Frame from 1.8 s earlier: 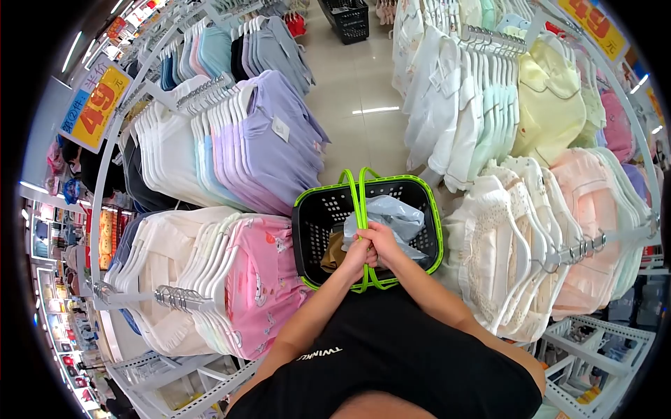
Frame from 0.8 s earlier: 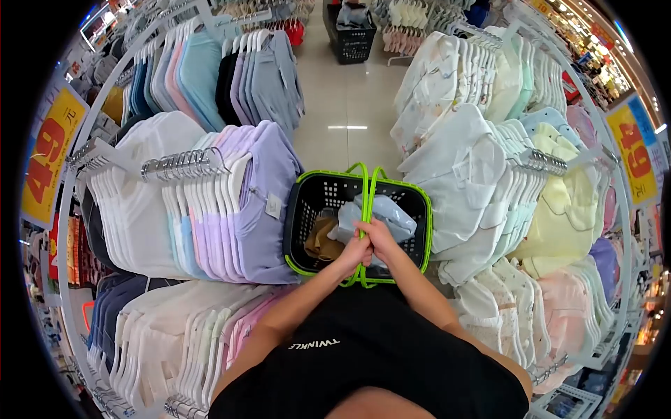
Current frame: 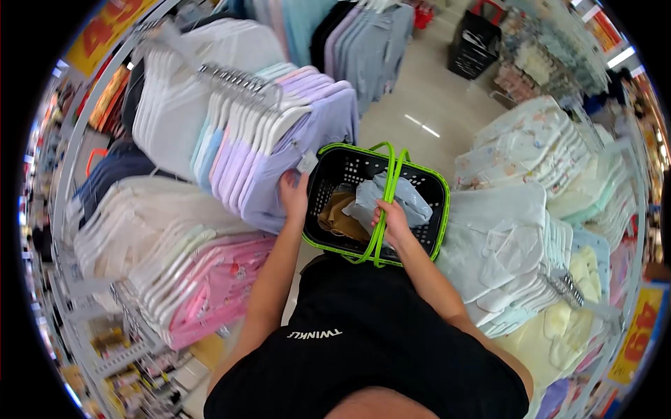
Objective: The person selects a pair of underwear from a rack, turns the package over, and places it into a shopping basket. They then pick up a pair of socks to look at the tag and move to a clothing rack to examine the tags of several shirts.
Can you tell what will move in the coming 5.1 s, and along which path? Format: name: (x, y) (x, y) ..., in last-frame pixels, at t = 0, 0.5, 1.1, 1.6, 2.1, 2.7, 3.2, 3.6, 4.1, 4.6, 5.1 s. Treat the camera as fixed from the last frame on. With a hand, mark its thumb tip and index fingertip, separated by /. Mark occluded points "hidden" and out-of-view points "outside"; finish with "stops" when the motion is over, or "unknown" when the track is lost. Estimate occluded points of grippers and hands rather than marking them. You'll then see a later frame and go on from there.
black shopping basket with green handles: (375, 205) (357, 225) (353, 223) (356, 218) (357, 217) (357, 222) (359, 222) (358, 220) (359, 219) (354, 218) (350, 226)
white paper hang tag: (307, 164) (308, 193) (302, 199) (305, 198) (299, 215) (309, 212) (309, 218) (298, 229) (294, 225) (257, 249) (257, 249)
left hand: (303, 174)/(290, 170) (305, 193)/(302, 192) (300, 194)/(297, 175) (303, 193)/(302, 171) (287, 188)/(313, 170) (309, 193)/(307, 177) (311, 194)/(309, 178) (290, 191)/(311, 177) (312, 189)/(323, 172) (266, 218)/(242, 215) (266, 217)/(260, 214)
right hand: (378, 200)/(380, 203) (364, 214)/(367, 217) (359, 213)/(362, 213) (362, 210)/(367, 210) (362, 208)/(367, 209) (365, 213)/(367, 214) stops

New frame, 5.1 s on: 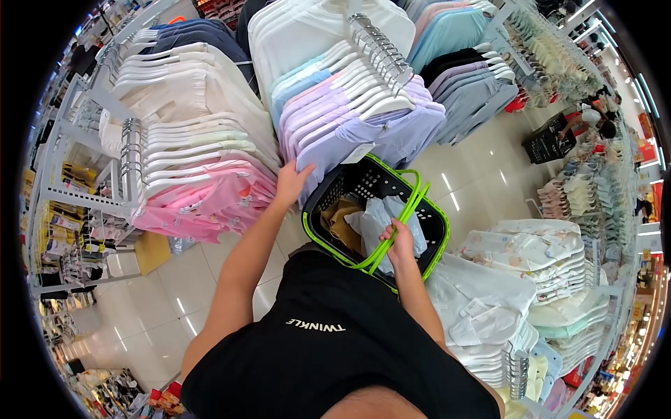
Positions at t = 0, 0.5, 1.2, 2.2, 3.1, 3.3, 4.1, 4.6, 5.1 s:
black shopping basket with green handles: (374, 222) (375, 225) (372, 222) (374, 222) (374, 224) (374, 224) (380, 224) (388, 224) (392, 222)
lavender long-sleeved shirt: (365, 140) (355, 141) (354, 142) (345, 140) (345, 139) (346, 139) (370, 141) (377, 146) (376, 145)
left hand: (313, 166)/(307, 162) (287, 178)/(290, 183) (283, 211)/(280, 204) (251, 200)/(254, 203) (246, 209)/(247, 212) (249, 210)/(249, 215) (313, 154)/(300, 134) (347, 139)/(335, 132) (340, 141)/(329, 134)

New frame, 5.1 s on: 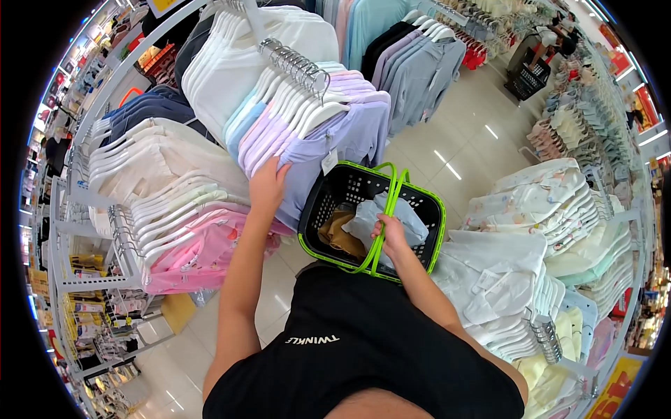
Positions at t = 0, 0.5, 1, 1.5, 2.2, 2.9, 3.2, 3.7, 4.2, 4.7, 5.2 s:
black shopping basket with green handles: (372, 221) (374, 219) (371, 220) (371, 222) (372, 219) (384, 216) (395, 216) (433, 193) (470, 159) (486, 128) (489, 96)
left hand: (289, 165)/(278, 162) (282, 206)/(275, 207) (284, 256)/(274, 258) (283, 232)/(274, 226) (294, 156)/(284, 148) (364, 233)/(366, 233) (393, 244)/(394, 248) (424, 225)/(424, 229) (470, 180)/(469, 184) (490, 147)/(489, 151) (496, 113)/(496, 117)
right hand: (379, 215)/(382, 217) (377, 212)/(381, 214) (375, 212)/(379, 214) (376, 213)/(379, 215) (376, 212)/(381, 214) (395, 208)/(394, 213) (409, 212)/(407, 215) (440, 194)/(439, 197) (473, 151)/(471, 154) (492, 125)/(490, 129) (496, 96)/(496, 100)

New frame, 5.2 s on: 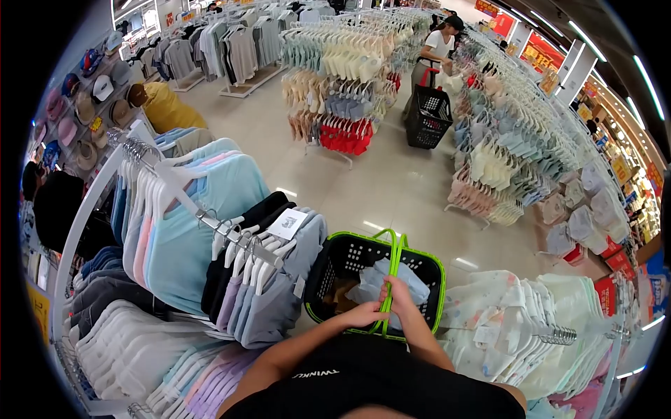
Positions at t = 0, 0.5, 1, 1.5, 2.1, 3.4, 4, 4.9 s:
black shopping basket with green handles: (375, 285) (363, 250) (364, 218) (356, 218) (335, 206) (327, 174) (328, 180) (329, 183)
white paper hang tag: (287, 223) (287, 223) (287, 223) (287, 223) (287, 223) (275, 215) (274, 216) (295, 222)
left hand: (389, 316)/(391, 317) (389, 279)/(389, 281) (394, 227)/(394, 230) (361, 225)/(357, 225) (296, 219)/(293, 225) (293, 197)/(287, 210) (287, 204)/(287, 209) (316, 217)/(308, 226)
right hand: (385, 277)/(387, 282) (373, 244)/(376, 247) (364, 209)/(368, 212) (350, 203)/(354, 204) (333, 199)/(336, 200) (321, 170)/(324, 170) (319, 174)/(321, 174) (320, 176)/(322, 174)

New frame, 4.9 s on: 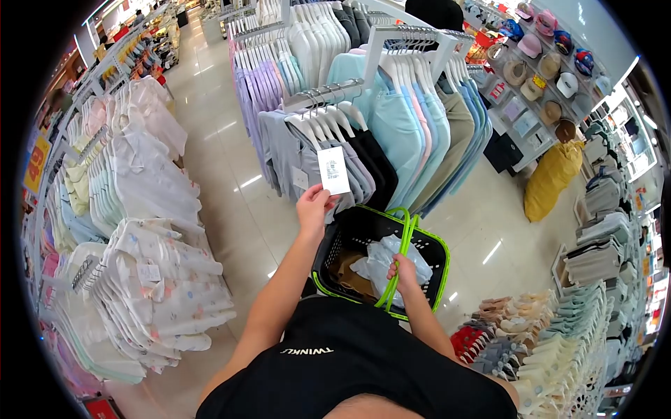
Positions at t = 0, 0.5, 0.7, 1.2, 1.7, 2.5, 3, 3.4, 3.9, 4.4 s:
black shopping basket with green handles: (382, 262) (378, 261) (377, 261) (377, 260) (366, 261) stops
white paper hang tag: (333, 171) (332, 170) (331, 169) (330, 170) (329, 171) (311, 166) (302, 170) (314, 169) (316, 171) (326, 173)
left hand: (327, 192)/(326, 185) (325, 190)/(324, 185) (324, 190)/(325, 185) (325, 192)/(320, 182) (326, 193)/(317, 175) (308, 187)/(306, 182) (292, 182)/(301, 183) (305, 186)/(300, 180) (307, 188)/(304, 182) (318, 190)/(314, 183)
right hand: (394, 255)/(396, 260) (390, 256)/(392, 260) (389, 255)/(391, 260) (386, 254)/(388, 258) (371, 258)/(373, 262) (364, 258)/(365, 262) (369, 260)/(371, 264) stops

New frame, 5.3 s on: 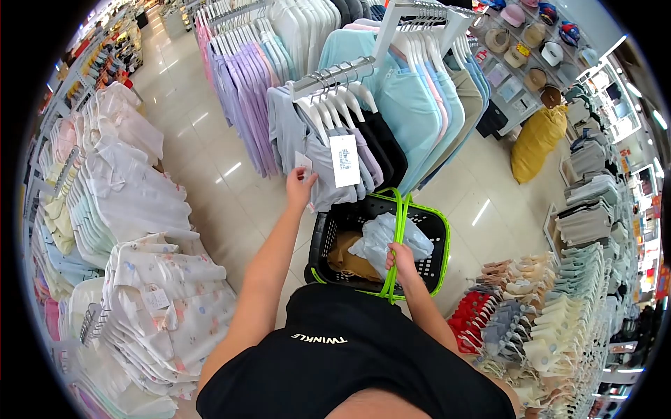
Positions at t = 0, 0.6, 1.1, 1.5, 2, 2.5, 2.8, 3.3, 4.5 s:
black shopping basket with green handles: (381, 246) (379, 242) (376, 241) (376, 241) (374, 243) (373, 245) (373, 245) (370, 247) (398, 272)
white paper hang tag: (303, 166) (305, 186) (308, 180) (310, 178) (305, 183) (307, 178) (307, 178) (287, 184) (301, 162)
gray-blue long-sleeved shirt: (302, 147) (302, 148) (294, 141) (288, 140) (286, 144) (284, 147) (281, 148) (280, 149) (324, 185)
left hand: (316, 176)/(302, 165) (314, 185)/(310, 177) (307, 183)/(311, 163) (302, 181)/(313, 161) (286, 174)/(309, 165) (295, 177)/(298, 167) (293, 177)/(298, 166) (280, 175)/(300, 166) (344, 209)/(341, 203)

